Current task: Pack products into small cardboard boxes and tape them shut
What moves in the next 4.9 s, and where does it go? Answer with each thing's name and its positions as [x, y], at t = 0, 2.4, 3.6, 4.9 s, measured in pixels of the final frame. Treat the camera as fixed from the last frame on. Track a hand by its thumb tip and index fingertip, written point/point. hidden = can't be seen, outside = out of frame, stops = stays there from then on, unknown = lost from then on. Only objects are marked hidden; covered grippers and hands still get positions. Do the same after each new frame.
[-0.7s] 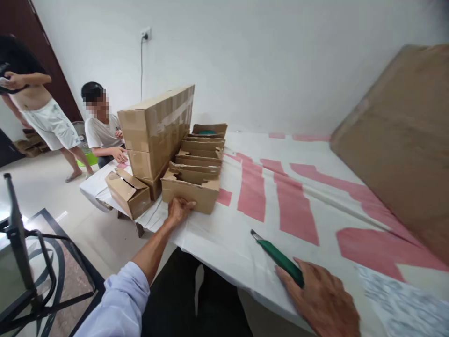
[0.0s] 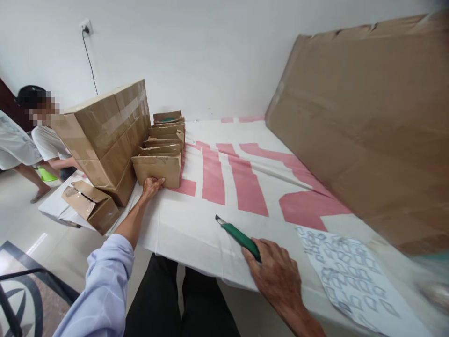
small cardboard box with taped flaps: [91, 206] [142, 219] [165, 240] [160, 240]
left hand: [164, 179]/[161, 180] [125, 226]/[118, 204] [142, 267]/[140, 223] [166, 279]/[149, 217]

